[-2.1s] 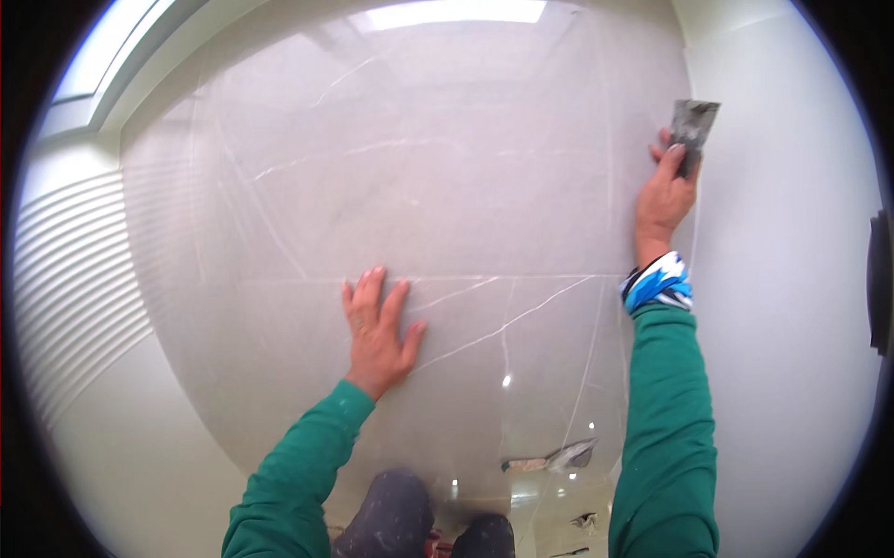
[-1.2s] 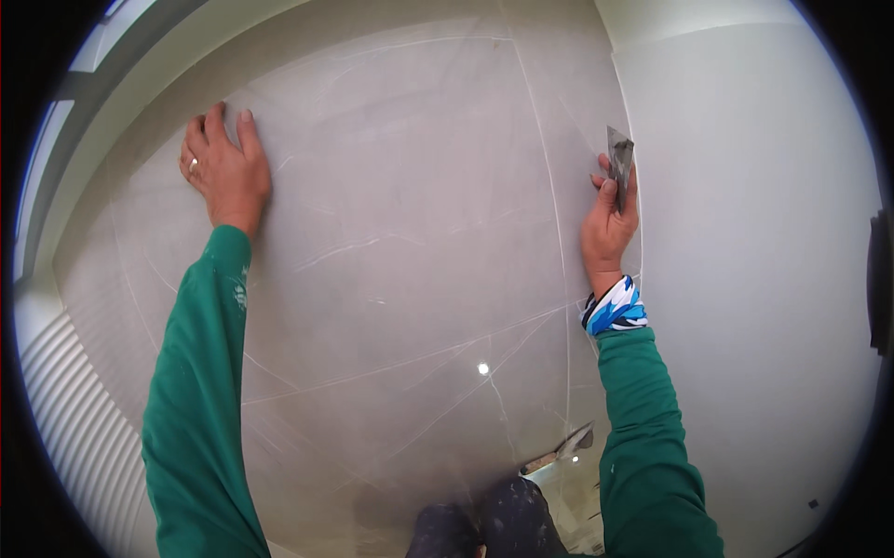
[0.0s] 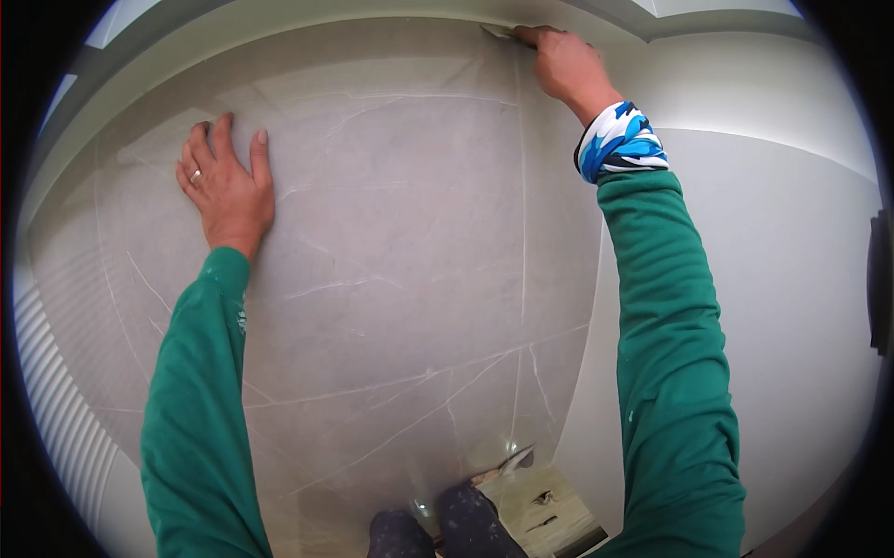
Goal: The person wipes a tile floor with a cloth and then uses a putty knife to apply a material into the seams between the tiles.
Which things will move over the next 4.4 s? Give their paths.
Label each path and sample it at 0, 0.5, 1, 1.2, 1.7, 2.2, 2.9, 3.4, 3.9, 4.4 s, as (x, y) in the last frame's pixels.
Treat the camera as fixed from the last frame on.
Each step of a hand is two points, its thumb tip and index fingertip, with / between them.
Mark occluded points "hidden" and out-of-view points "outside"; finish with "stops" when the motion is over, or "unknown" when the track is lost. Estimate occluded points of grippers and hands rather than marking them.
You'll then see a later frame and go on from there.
flat metal putty knife: (507, 33) (506, 27) (502, 28) (497, 33) (492, 47) (515, 73) (528, 81) (521, 84) (547, 55) (541, 64)
right hand: (553, 55)/(520, 31) (555, 48)/(521, 25) (548, 40)/(512, 23) (546, 54)/(510, 35) (547, 69)/(508, 45) (562, 63)/(515, 59) (563, 64)/(520, 64) (569, 61)/(514, 64) (571, 69)/(554, 56) (545, 70)/(544, 65)

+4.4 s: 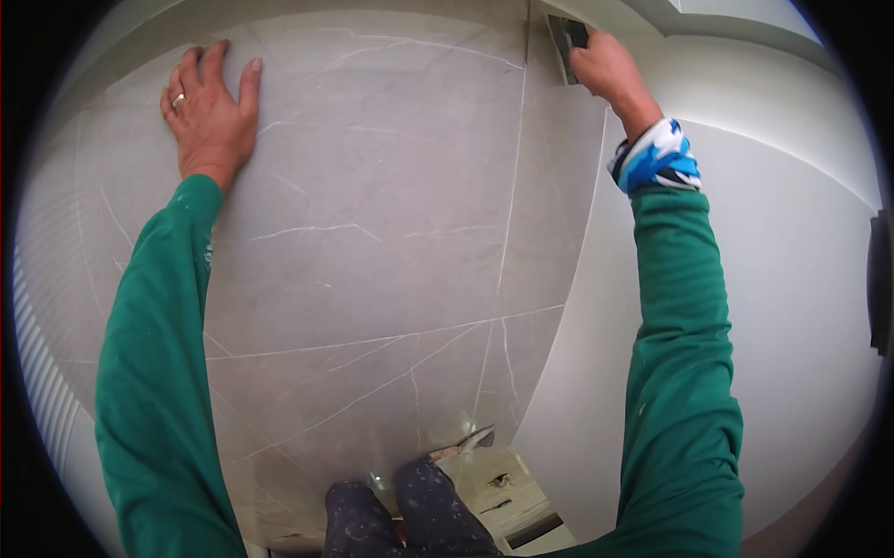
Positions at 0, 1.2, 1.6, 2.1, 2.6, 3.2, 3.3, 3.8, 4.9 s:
flat metal putty knife: (566, 45) (539, 68) (573, 48) (507, 20) (544, 76) (528, 107) (547, 116) (553, 104) (518, 103)
right hand: (569, 51)/(568, 47) (547, 92)/(546, 79) (573, 63)/(574, 59) (554, 23)/(515, 14) (585, 65)/(541, 58) (569, 111)/(534, 108) (576, 114)/(543, 110) (586, 93)/(543, 92) (531, 126)/(530, 119)

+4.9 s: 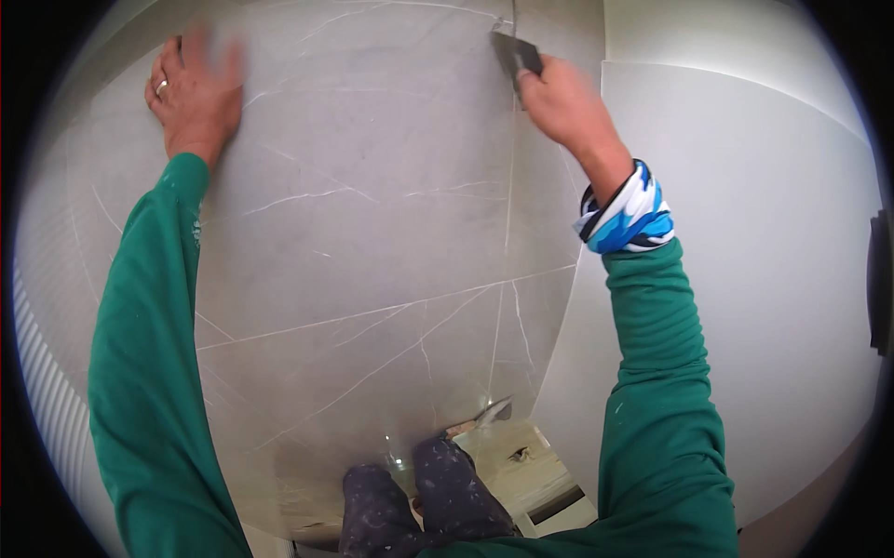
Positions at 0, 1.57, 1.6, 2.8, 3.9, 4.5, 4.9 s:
flat metal putty knife: (517, 59) (504, 93) (514, 99) (508, 132) (489, 180) (515, 214) (481, 195)
right hand: (532, 79)/(530, 75) (504, 138)/(509, 119) (517, 139)/(520, 121) (500, 174)/(508, 151) (488, 217)/(507, 185) (508, 248)/(520, 216) (476, 239)/(500, 207)

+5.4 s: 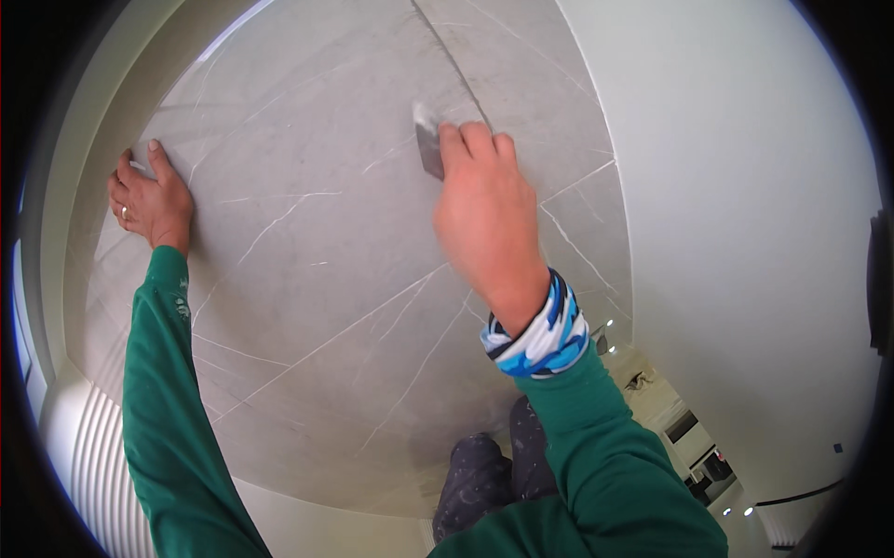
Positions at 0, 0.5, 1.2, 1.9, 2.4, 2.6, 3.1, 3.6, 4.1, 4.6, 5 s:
flat metal putty knife: (429, 142) (496, 152) (477, 194) (526, 176) (535, 171) (545, 166) (504, 116) (494, 102) (541, 201) (501, 229) (488, 238)
right hand: (468, 173)/(467, 133) (508, 193)/(511, 148) (495, 232)/(495, 182) (528, 219)/(536, 174) (557, 218)/(547, 175) (563, 208)/(553, 168) (523, 159)/(514, 123) (525, 128)/(507, 97) (555, 246)/(549, 204) (523, 266)/(524, 218) (525, 259)/(517, 219)

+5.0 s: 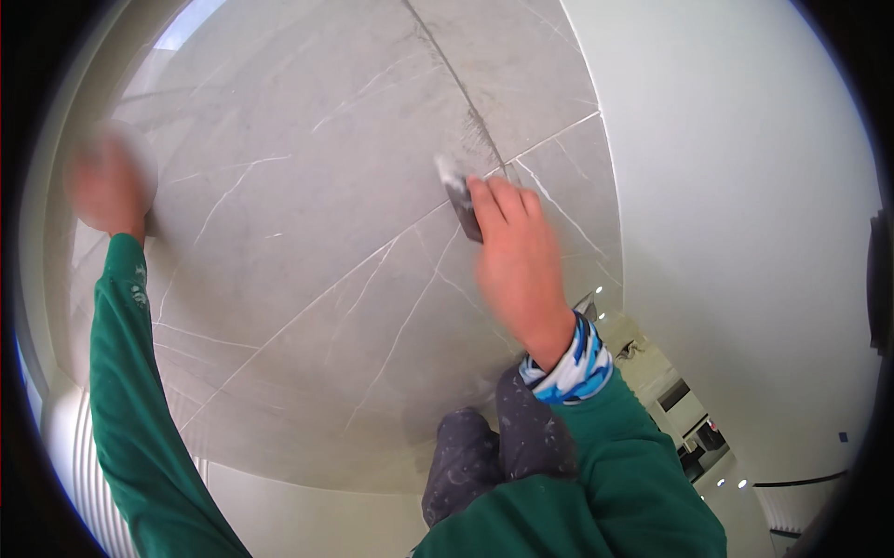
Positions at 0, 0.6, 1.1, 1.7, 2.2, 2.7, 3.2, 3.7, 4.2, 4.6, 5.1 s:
flat metal putty knife: (460, 198) (532, 184) (519, 197) (428, 203) (574, 206) (563, 203) (521, 240) (585, 356) (573, 346) (567, 352) (560, 348)
left hand: (111, 131)/(83, 145) (111, 125)/(80, 138) (109, 125)/(78, 139) (107, 131)/(79, 144) (109, 125)/(78, 138) (106, 191)/(89, 196) (418, 312)/(390, 300) (445, 317)/(413, 300) (444, 316)/(405, 297) (498, 377)/(506, 344) (508, 366)/(514, 347)
right hand: (503, 221)/(492, 176) (565, 202)/(536, 175) (555, 216)/(526, 184) (459, 240)/(456, 204) (572, 220)/(559, 209) (560, 217)/(537, 205) (543, 230)/(519, 233) (594, 373)/(594, 353) (586, 364)/(580, 344) (577, 371)/(573, 350) (573, 369)/(568, 349)

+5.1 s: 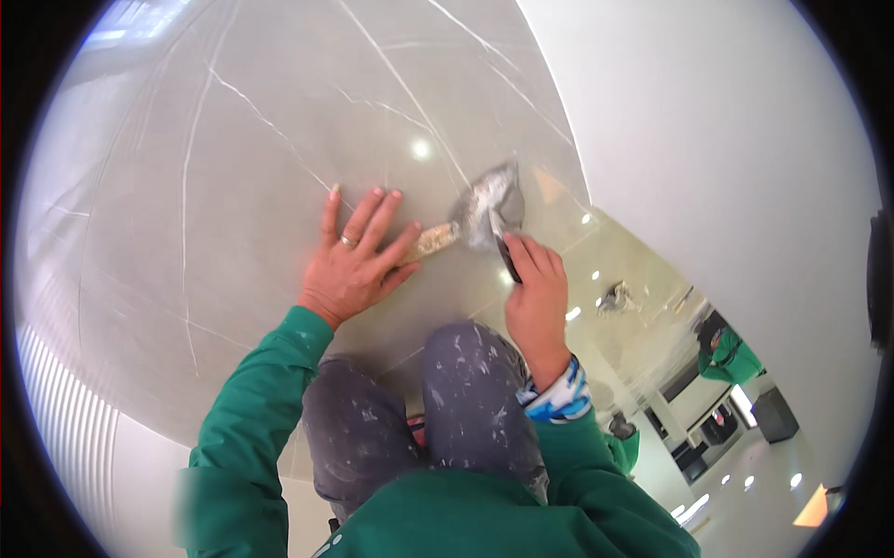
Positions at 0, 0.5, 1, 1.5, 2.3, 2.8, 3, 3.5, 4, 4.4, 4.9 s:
flat metal putty knife: (503, 240) outside outside outside outside outside outside outside outside outside (516, 245)
left hand: (414, 265)/(416, 226) (138, 145)/(105, 145) (111, 129)/(85, 142) (114, 124)/(87, 137) (116, 123)/(90, 139) (120, 118)/(92, 135) stops
right hand: (530, 280)/(515, 241) (501, 5)/outside outside outside outside outside outside outside outside outside (537, 276)/(530, 239)

